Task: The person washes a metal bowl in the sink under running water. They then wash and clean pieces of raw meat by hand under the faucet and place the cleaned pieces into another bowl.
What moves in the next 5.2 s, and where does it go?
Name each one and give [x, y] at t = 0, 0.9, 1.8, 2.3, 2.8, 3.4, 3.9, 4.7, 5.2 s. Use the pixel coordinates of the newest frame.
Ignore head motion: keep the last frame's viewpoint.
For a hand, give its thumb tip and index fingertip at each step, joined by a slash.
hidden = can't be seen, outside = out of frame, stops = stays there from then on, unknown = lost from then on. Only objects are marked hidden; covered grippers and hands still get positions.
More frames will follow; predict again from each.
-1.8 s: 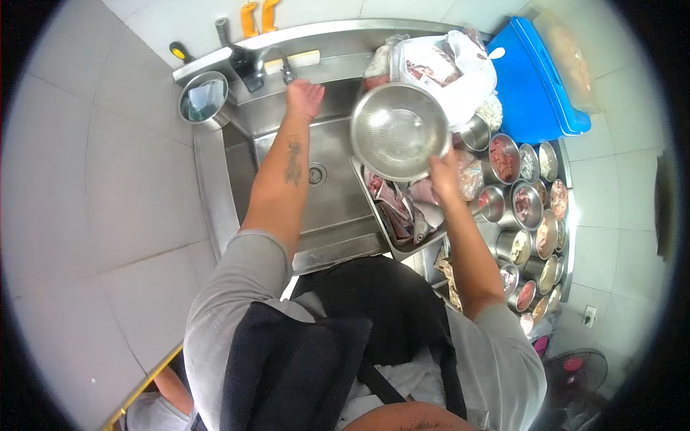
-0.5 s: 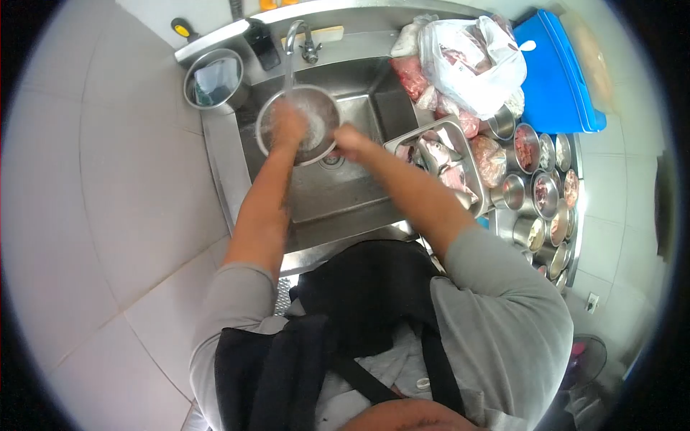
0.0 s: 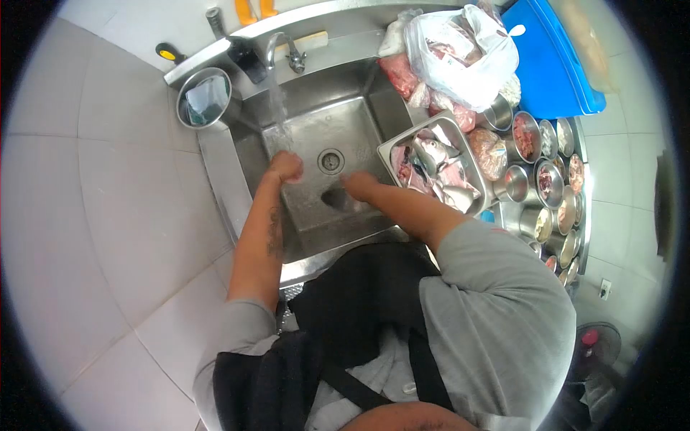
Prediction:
wide shallow metal bowl: [341, 198] [292, 136] [356, 229] [444, 131] hidden hidden hidden hidden hidden
small round steel bowl: [549, 183] [549, 183] [549, 183] [549, 183] [549, 183] [549, 183] [554, 180] [486, 164] [465, 172]
pile of raw red meat pieces: [546, 183] [546, 183] [546, 183] [546, 183] [546, 183] [546, 183] [554, 178] [482, 164] [462, 173]
left hand: [299, 179]/[295, 177] [237, 150]/[229, 140] [317, 86]/[298, 63] [335, 100]/[344, 77] unknown
right hand: [348, 185]/[338, 177] [319, 148]/[321, 146] [351, 210]/[333, 205] [495, 169]/[506, 139] unknown

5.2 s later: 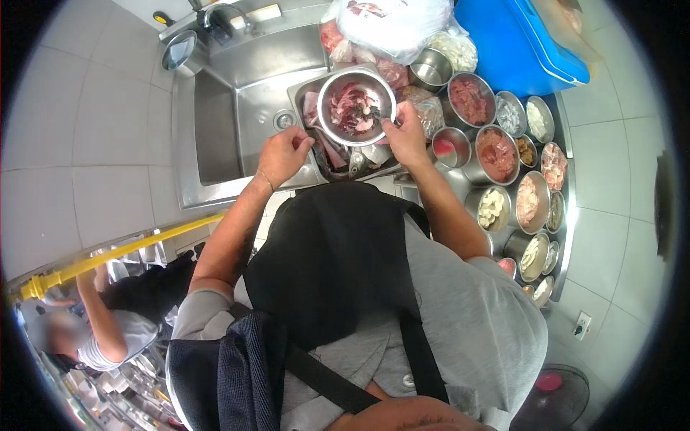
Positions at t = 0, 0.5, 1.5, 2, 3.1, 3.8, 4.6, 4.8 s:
small round steel bowl: [356, 107] [339, 118] [214, 100] [204, 62] [199, 71] [188, 90] [180, 97] [181, 96]
pile of raw red meat pieces: [354, 108] [332, 122] [215, 103] [205, 67] [200, 74] [189, 91] [185, 98] [181, 98]
left hand: [310, 140]/[304, 140] [316, 133]/[316, 142] [216, 118]/[222, 117] [212, 79]/[215, 82] [214, 88]/[217, 89] [209, 104]/[214, 104] [206, 110]/[212, 108] [208, 109]/[213, 107]
right hand: [384, 120]/[389, 114] [369, 127]/[374, 122] [261, 40]/[267, 41] [224, 75]/[220, 67] [218, 76]/[215, 70] [208, 81]/[214, 74] [211, 82]/[212, 78] [205, 87]/[205, 82]

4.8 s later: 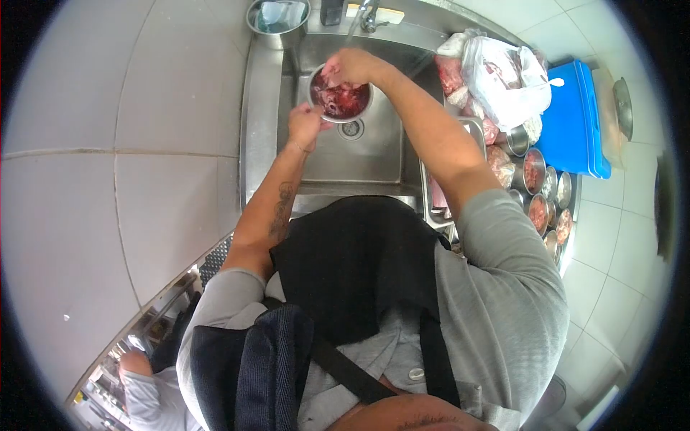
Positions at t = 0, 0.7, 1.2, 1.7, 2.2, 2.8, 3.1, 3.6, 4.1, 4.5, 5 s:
small round steel bowl: [341, 93] [340, 90] [336, 87] [340, 84] [330, 90] [325, 115] [318, 109] [312, 104] stops
round metal drain strainer: [350, 128] [350, 128] [350, 128] [350, 128] [350, 128] [350, 128] [350, 128] [350, 128] [346, 124] [438, 257] [400, 337]
pile of raw red meat pieces: [342, 97] [333, 95] [335, 90] [340, 87] [330, 91] [325, 115] [318, 110] [312, 104] stops
left hand: [321, 107]/[326, 106] [322, 105]/[326, 105] [319, 101]/[322, 103] [322, 98]/[327, 98] [316, 102]/[318, 104] [281, 123]/[285, 112] [281, 122]/[285, 113] [280, 123]/[285, 113] [282, 129]/[284, 118] [340, 209]/[343, 194] [337, 205]/[331, 189]
right hand: [334, 81]/[329, 73] [335, 93]/[331, 82] [334, 77]/[330, 67] [337, 71]/[335, 62] [353, 75]/[358, 66] [339, 121]/[344, 118] [331, 118]/[334, 116] [358, 121]/[363, 114] [356, 132]/[353, 131] [446, 272]/[447, 268] [400, 344]/[400, 346]

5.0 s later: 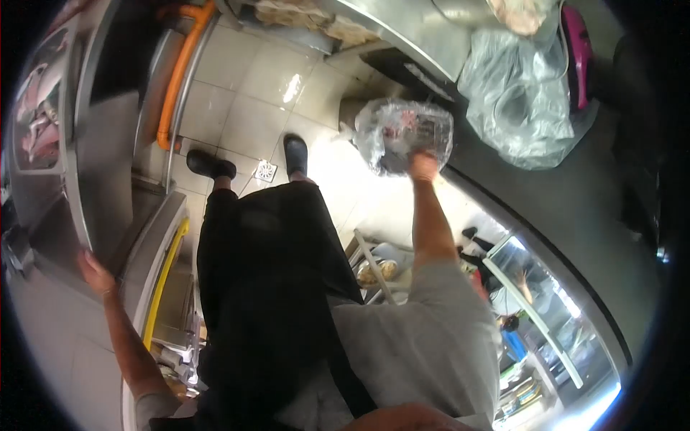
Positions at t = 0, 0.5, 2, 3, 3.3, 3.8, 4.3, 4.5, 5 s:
small round steel bowl: [72, 193] [72, 193] [69, 197] [84, 180] [60, 182] [64, 184] [62, 185] [63, 208] [41, 273]
round metal drain strainer: [410, 144] [406, 134] [87, 151] stops
pile of raw red meat pieces: [72, 193] [72, 193] [46, 227] [51, 226] [31, 257] hidden hidden hidden hidden
left hand: [89, 253]/[83, 247] [88, 255]/[83, 251] [66, 279]/[56, 272] stops
right hand: [417, 154]/[422, 154] [416, 160]/[416, 164] [67, 205]/[64, 204] [86, 178]/[90, 175] [62, 179]/[60, 170] [68, 183]/[68, 171] [67, 182]/[67, 175] [63, 187]/[53, 191] [41, 264]/[40, 254]

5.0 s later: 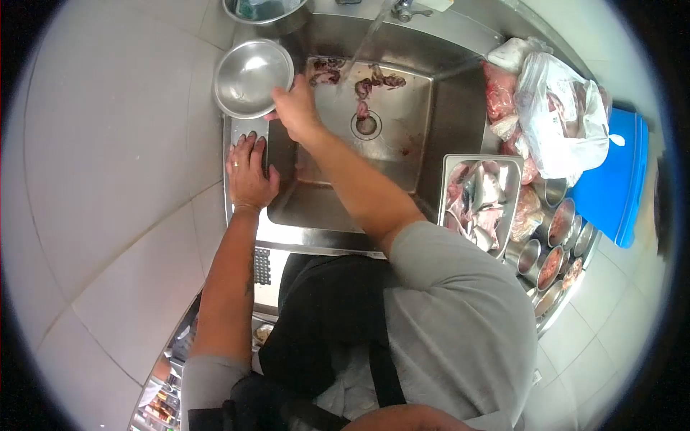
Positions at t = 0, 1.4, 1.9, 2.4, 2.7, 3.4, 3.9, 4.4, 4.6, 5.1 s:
small piece of raw meat: hidden [345, 84] [377, 63] [369, 47] [368, 59] [385, 64] [376, 42] [381, 50] [380, 44] [370, 31]
right hand: [275, 90]/[282, 80] [342, 78]/[335, 73] [388, 60]/[378, 46] [380, 53]/[388, 45] [378, 63]/[380, 54] [398, 71]/[397, 63] [410, 65]/[403, 59] [397, 53]/[395, 47] [408, 57]/[402, 51] [404, 104]/[402, 105]

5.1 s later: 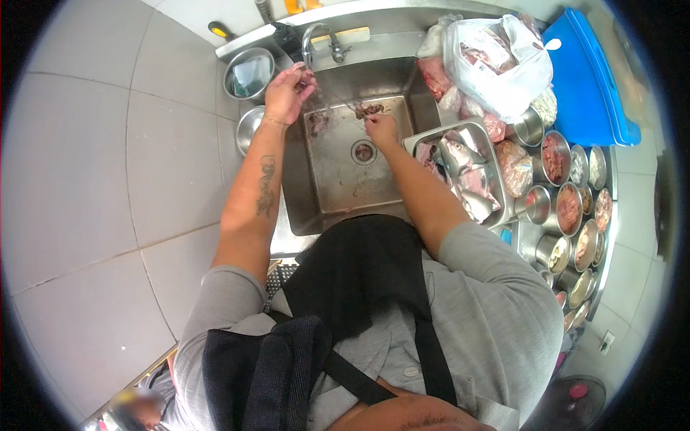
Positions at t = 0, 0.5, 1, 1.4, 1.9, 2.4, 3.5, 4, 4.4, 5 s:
small piece of raw meat: [304, 80] [314, 83] [315, 91] [305, 84] [306, 87] [307, 79] [305, 83] [300, 88] [299, 90] [299, 81]
left hand: [298, 72]/[303, 67] [306, 73]/[319, 72] [311, 82]/[320, 86] [300, 78]/[309, 77] [298, 74]/[311, 82] [306, 76]/[315, 85] [305, 75]/[311, 80] [301, 83]/[306, 86] [300, 84]/[302, 90] [296, 71]/[303, 72]
right hand: [366, 119]/[367, 121] [340, 87]/[340, 80] [320, 85]/[320, 80] [342, 96]/[344, 95] [323, 72]/[313, 73] [314, 73]/[312, 70] [325, 85]/[325, 72] [325, 78]/[324, 75] [308, 94]/[308, 92] [340, 111]/[341, 103]

